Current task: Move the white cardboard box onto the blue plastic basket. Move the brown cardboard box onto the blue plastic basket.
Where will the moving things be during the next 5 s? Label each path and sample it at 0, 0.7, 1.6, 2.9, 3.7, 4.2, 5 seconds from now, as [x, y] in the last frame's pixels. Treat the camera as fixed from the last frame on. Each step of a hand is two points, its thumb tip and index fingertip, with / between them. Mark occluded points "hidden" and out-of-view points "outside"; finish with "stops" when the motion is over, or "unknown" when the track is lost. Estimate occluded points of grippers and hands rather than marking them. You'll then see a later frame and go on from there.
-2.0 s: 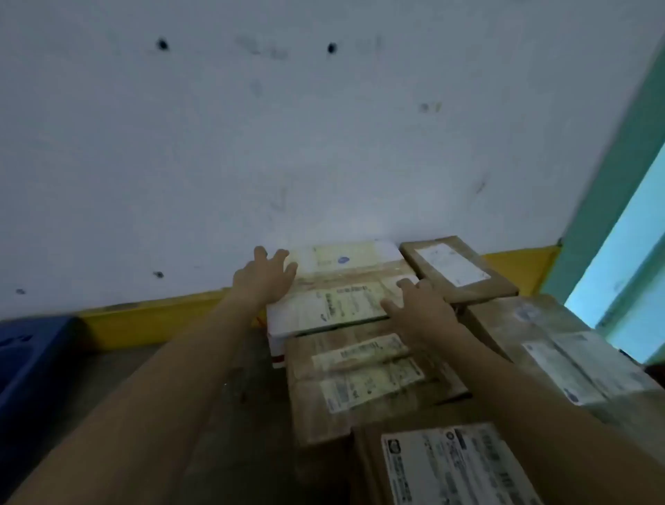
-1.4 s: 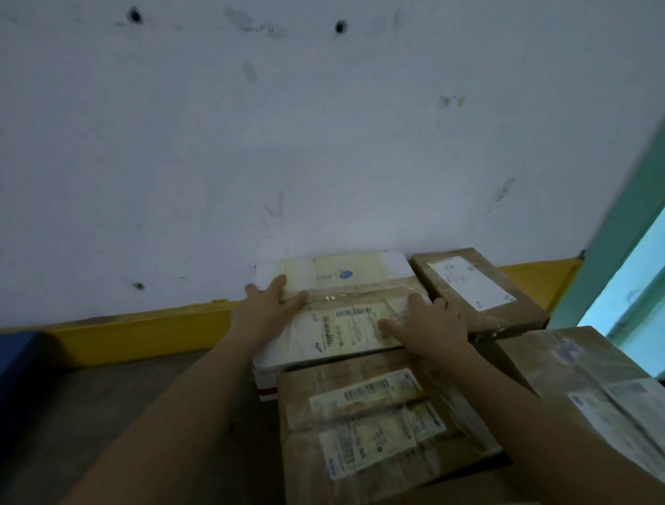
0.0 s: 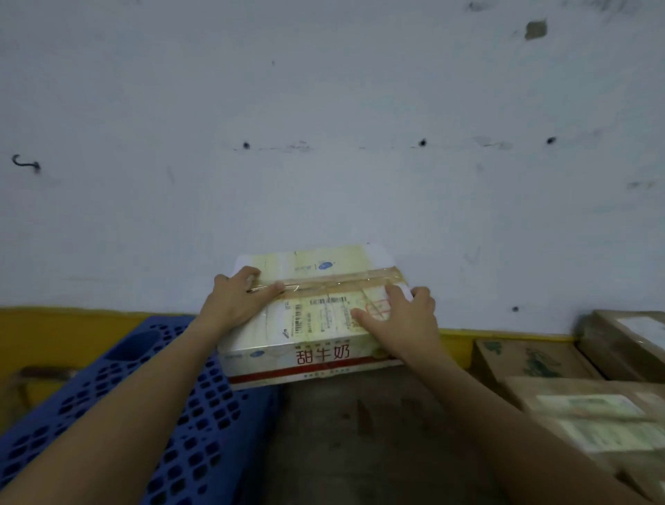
white milk carton box with red stripe: [312, 312] [184, 341] [224, 339] [243, 339] [212, 306] stops
left hand: [282, 281]/[257, 270] [89, 316]/[87, 299] [141, 304]/[141, 295] [146, 301]/[149, 288] [175, 291]/[169, 270] [315, 313]/[306, 285] [522, 365]/[499, 340]
right hand: [352, 304]/[387, 280] [142, 341]/[199, 324] [177, 318]/[213, 309] [183, 314]/[217, 304] [199, 338]/[235, 305] [368, 410]/[397, 352] outside

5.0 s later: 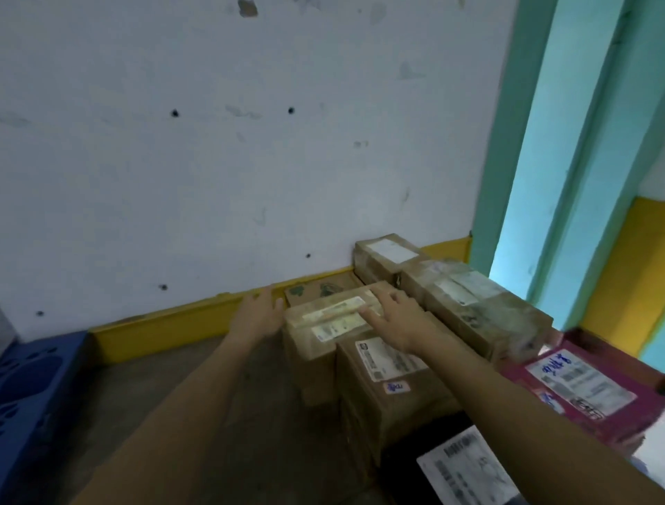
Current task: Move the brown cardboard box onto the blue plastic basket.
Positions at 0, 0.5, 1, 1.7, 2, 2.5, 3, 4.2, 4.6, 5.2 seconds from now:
brown box with yellowish labels and black lettering: [332, 328] [343, 322] [336, 325] [229, 329] [54, 429] outside outside outside outside outside
left hand: [280, 297]/[269, 284] [317, 317]/[295, 307] [308, 314]/[285, 306] [166, 302]/[141, 288] outside outside outside outside outside [298, 361]/[284, 327]
right hand: [360, 305]/[370, 284] [374, 312]/[384, 290] [368, 313]/[380, 297] [253, 298]/[277, 267] [36, 414]/[111, 348] outside outside outside outside/[63, 434] [402, 407]/[420, 362]

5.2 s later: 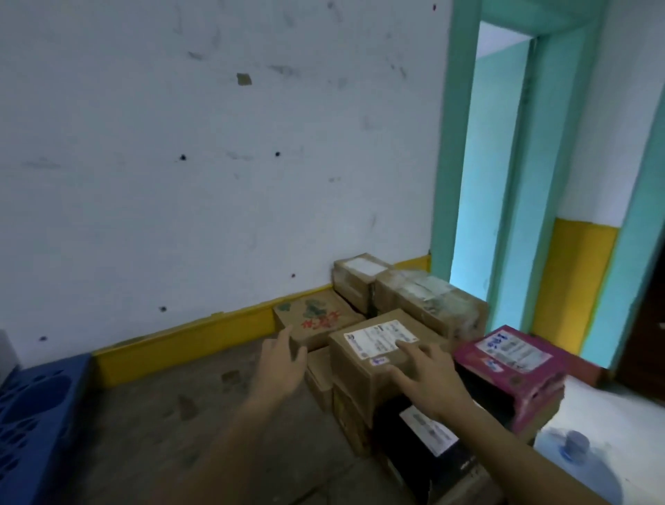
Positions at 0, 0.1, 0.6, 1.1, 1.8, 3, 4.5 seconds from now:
brown box with white label and small sticker: [382, 354] [382, 354] [385, 352] [326, 354] outside outside outside
left hand: [303, 343]/[289, 321] [324, 339]/[310, 320] [355, 344]/[330, 328] [305, 345]/[264, 323] outside outside outside
right hand: [385, 362]/[395, 334] [402, 350]/[415, 329] [412, 344]/[423, 326] [352, 347]/[359, 317] outside outside outside/[96, 488]

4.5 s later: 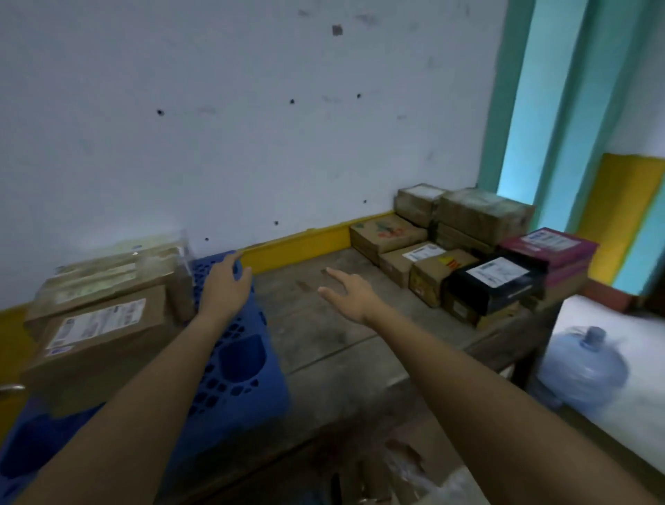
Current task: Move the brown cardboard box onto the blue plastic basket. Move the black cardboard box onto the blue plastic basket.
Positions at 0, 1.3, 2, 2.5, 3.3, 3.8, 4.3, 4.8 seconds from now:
black box with white label: [494, 281] [502, 277] [488, 277] [438, 280] [159, 424] [88, 431] [77, 427] [72, 427]
left hand: [249, 265]/[240, 250] [480, 276]/[456, 266] [464, 275]/[438, 267] [408, 282]/[377, 275] [115, 423]/[74, 414] [53, 433]/[34, 421] [42, 415]/[35, 405] [143, 303]/[128, 293]
right hand: [319, 286]/[327, 267] [527, 274]/[530, 264] [506, 274]/[509, 262] [452, 274]/[447, 255] [190, 397]/[215, 355] [120, 417]/[157, 378] [121, 394]/[160, 361] [257, 330]/[270, 304]

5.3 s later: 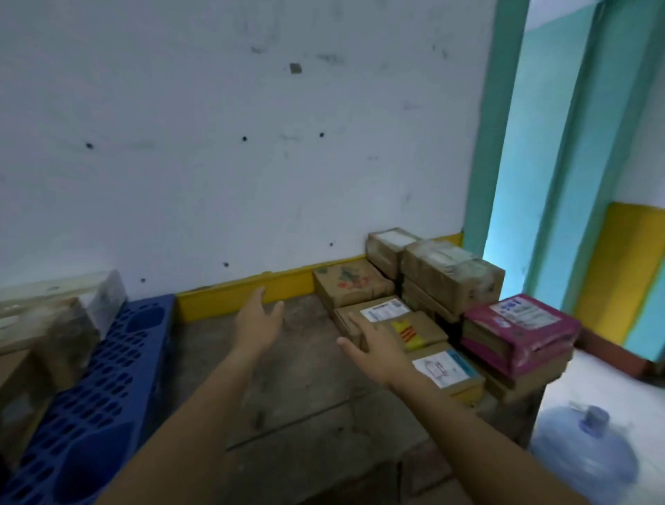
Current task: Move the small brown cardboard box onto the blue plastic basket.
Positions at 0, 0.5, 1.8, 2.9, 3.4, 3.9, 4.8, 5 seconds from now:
small brown box with white label: [393, 249] [393, 249] [344, 235] [152, 298] [149, 296] [147, 293] hidden hidden
left hand: [283, 300]/[263, 286] [353, 237]/[341, 227] [335, 220]/[321, 217] [136, 283]/[125, 278] [134, 278]/[122, 275] [137, 259]/[132, 254] [416, 242]/[403, 237] [435, 248]/[423, 242]
right hand: [338, 334]/[349, 307] [393, 249]/[401, 236] [353, 224]/[354, 214] [139, 288]/[160, 272] [134, 281]/[155, 268] [154, 271]/[169, 257] [447, 248]/[448, 231] [465, 258]/[465, 242]

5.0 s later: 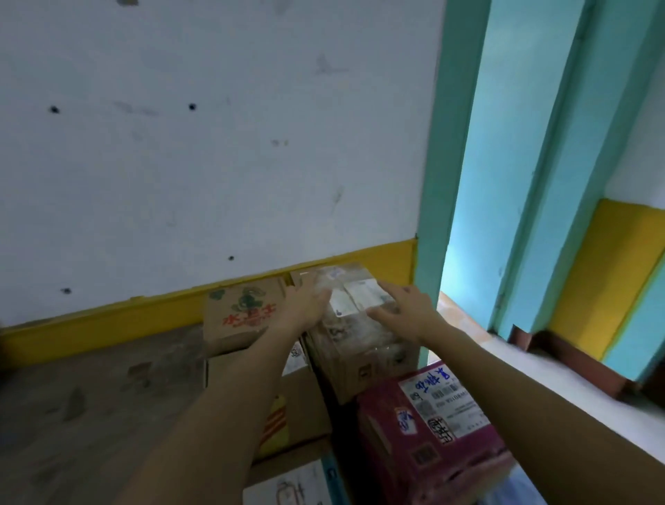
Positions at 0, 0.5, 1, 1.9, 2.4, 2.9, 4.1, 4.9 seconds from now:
long brown box wrapped in clear tape: [355, 328] [350, 331] [314, 308] [7, 418] outside outside outside outside
left hand: [328, 287]/[320, 272] [342, 304]/[321, 286] [294, 292]/[277, 274] outside outside outside outside [64, 434]/[80, 385]
right hand: [366, 307]/[377, 276] [361, 319]/[371, 294] [315, 308]/[327, 279] outside outside outside outside outside/[154, 454]

